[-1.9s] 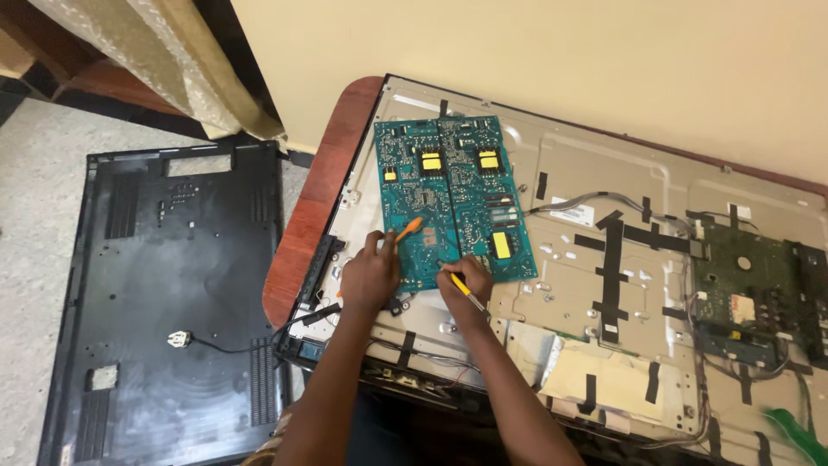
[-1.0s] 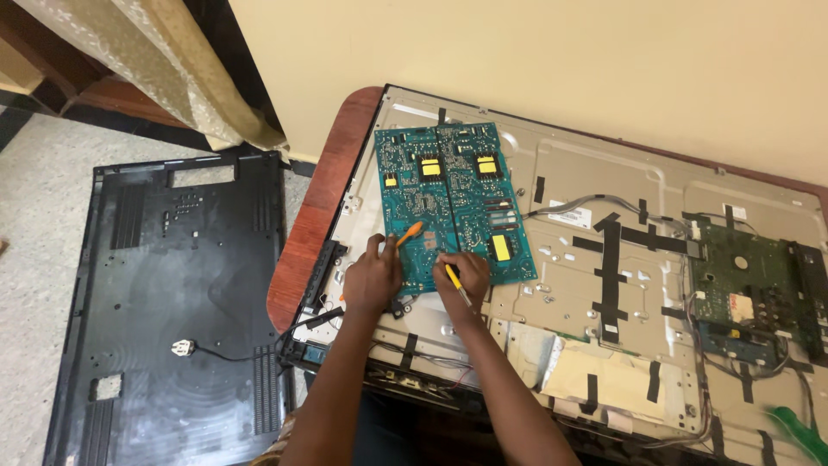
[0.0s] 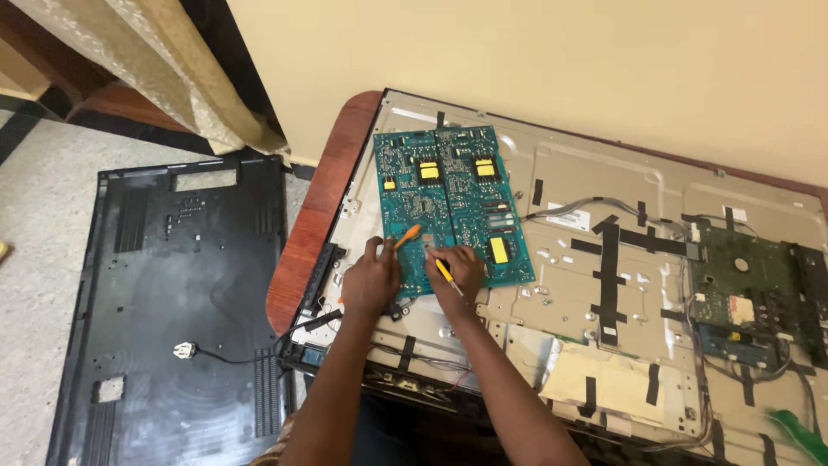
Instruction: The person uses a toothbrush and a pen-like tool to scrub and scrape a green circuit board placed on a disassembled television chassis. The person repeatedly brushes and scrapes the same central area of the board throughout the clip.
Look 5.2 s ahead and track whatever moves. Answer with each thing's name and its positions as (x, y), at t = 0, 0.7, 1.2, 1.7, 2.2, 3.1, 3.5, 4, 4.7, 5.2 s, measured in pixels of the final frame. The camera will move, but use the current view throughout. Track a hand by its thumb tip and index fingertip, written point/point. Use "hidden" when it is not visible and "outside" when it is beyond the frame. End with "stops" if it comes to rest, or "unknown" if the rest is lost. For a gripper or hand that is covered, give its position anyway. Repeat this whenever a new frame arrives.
orange toothbrush: (383, 259) (380, 261) (381, 261) (362, 267) (378, 259) (362, 282) (354, 272) stops
yellow pen-like scraping tool: (445, 273) (445, 278) (448, 275) (448, 276) (452, 273) (438, 279) (444, 282) (438, 284) (443, 288) (456, 292)
left hand: (394, 258)/(389, 239) (392, 259)/(388, 240) (393, 267)/(389, 245) (374, 267)/(384, 248) (389, 260)/(394, 248) (369, 285)/(362, 256) (361, 274)/(351, 246) stops
right hand: (429, 258)/(435, 256) (429, 258)/(434, 256) (435, 259)/(440, 256) (440, 257)/(445, 254) (443, 255)/(447, 252) (425, 264)/(429, 261) (436, 269)/(435, 264) (430, 272)/(433, 271) (429, 275)/(432, 269) (442, 284)/(444, 274)

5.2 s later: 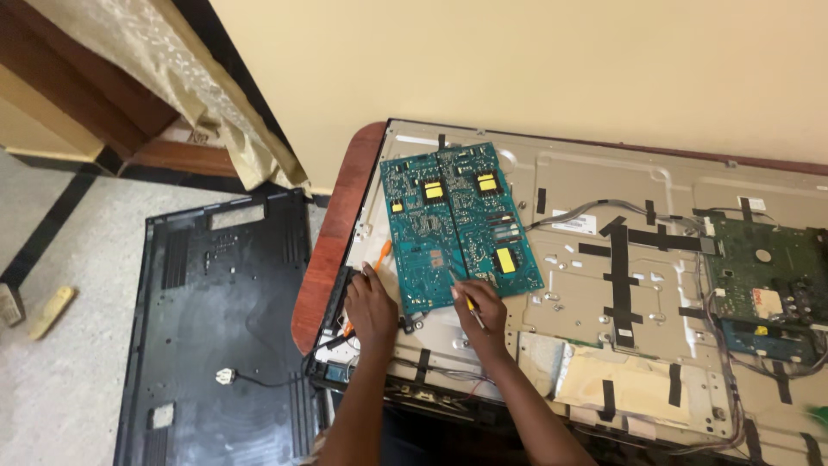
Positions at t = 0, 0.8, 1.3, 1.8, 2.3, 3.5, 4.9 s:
yellow pen-like scraping tool: (468, 302) (463, 294) (456, 295) stops

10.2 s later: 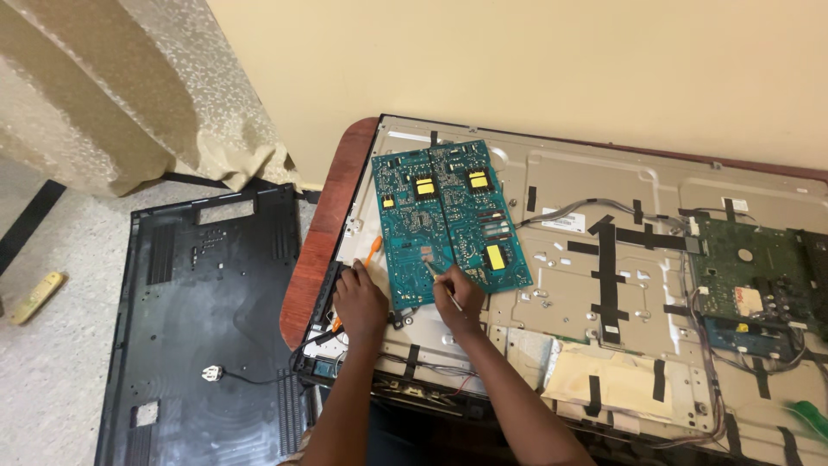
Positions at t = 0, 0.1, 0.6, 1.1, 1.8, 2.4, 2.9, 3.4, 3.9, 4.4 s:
orange toothbrush: (357, 282) (357, 282) (355, 282) (379, 265) (379, 269) (387, 278) (385, 286) (370, 278) (361, 286) (361, 287)
left hand: (364, 285)/(354, 262) (365, 285)/(354, 262) (364, 283)/(358, 260) (388, 269)/(395, 250) (389, 279)/(397, 264) (391, 280)/(405, 259) (388, 308)/(399, 261) (379, 284)/(371, 256) (369, 299)/(356, 268) (368, 299)/(359, 269)

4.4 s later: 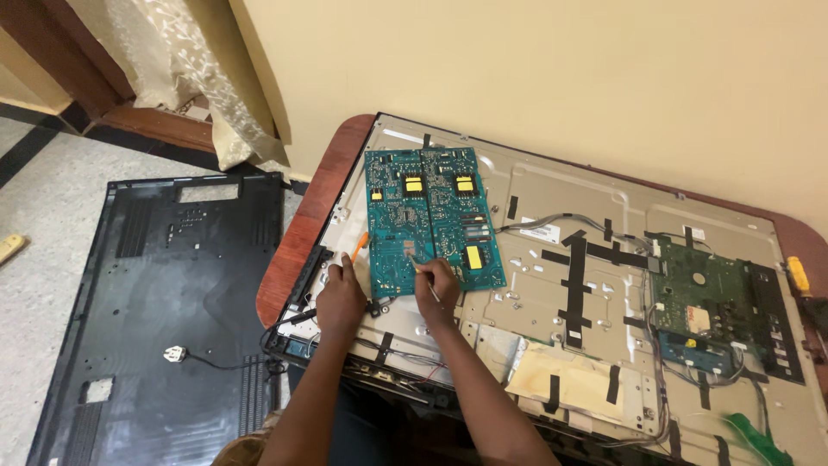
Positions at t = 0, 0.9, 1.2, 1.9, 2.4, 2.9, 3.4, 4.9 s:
yellow pen-like scraping tool: (424, 278) (431, 273) (438, 244) stops
left hand: (348, 285)/(342, 255) (359, 273)/(350, 254) (370, 271)/(349, 256) (373, 272)/(351, 253) (368, 269)/(351, 252) stops
right hand: (423, 270)/(421, 268) (420, 259)/(424, 260) (424, 239)/(420, 231) (413, 248)/(417, 244) (410, 247)/(416, 245) (410, 243)/(413, 243) (409, 248)/(415, 245) (405, 243)/(413, 243)

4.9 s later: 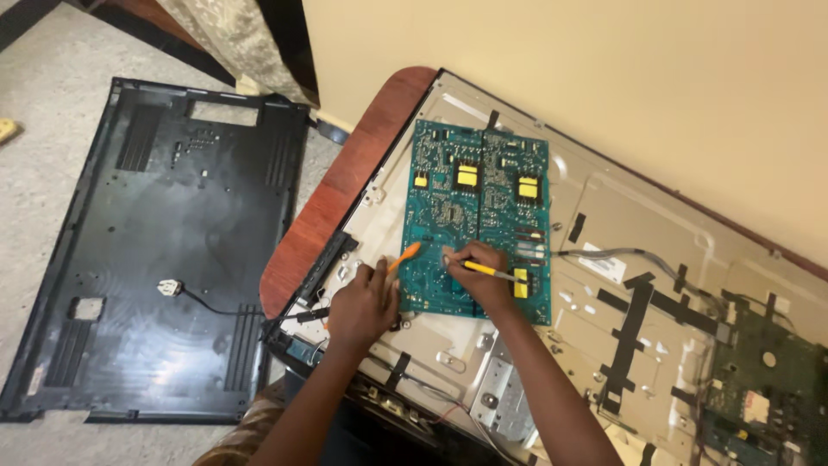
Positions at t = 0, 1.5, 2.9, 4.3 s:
yellow pen-like scraping tool: (484, 269) (483, 271) (463, 297) (452, 300)
right hand: (446, 256)/(455, 258) (447, 263)/(455, 263) (450, 277)/(455, 270) (448, 276)/(454, 273)

